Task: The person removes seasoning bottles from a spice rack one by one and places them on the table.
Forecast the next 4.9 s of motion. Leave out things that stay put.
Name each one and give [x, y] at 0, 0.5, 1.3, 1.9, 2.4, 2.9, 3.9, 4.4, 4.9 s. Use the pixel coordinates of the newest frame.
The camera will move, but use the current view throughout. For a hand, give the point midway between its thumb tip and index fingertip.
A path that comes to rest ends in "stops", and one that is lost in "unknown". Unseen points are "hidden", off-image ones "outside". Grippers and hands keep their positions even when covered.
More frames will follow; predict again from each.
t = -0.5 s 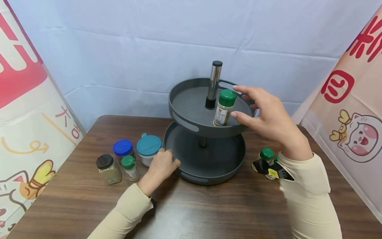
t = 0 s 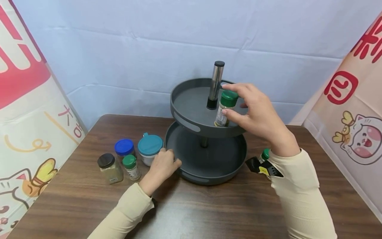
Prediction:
green-capped seasoning bottle: [226, 109] [224, 110] [224, 109] [229, 100] [233, 100] [245, 97] [276, 102] [286, 109] [285, 122]
right hand: [228, 100] [227, 101] [226, 102] [232, 92] [236, 93] [249, 89] [284, 92] [294, 100] [291, 116]

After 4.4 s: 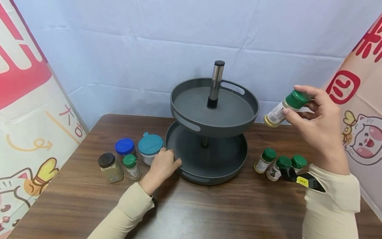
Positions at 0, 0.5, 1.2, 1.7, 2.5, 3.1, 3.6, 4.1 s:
green-capped seasoning bottle: [286, 109] [285, 122] [298, 135] [307, 141] [323, 149] [315, 163] [309, 170] [308, 171]
right hand: [294, 100] [292, 116] [304, 129] [314, 134] [331, 143] [318, 156] [314, 164] [314, 165]

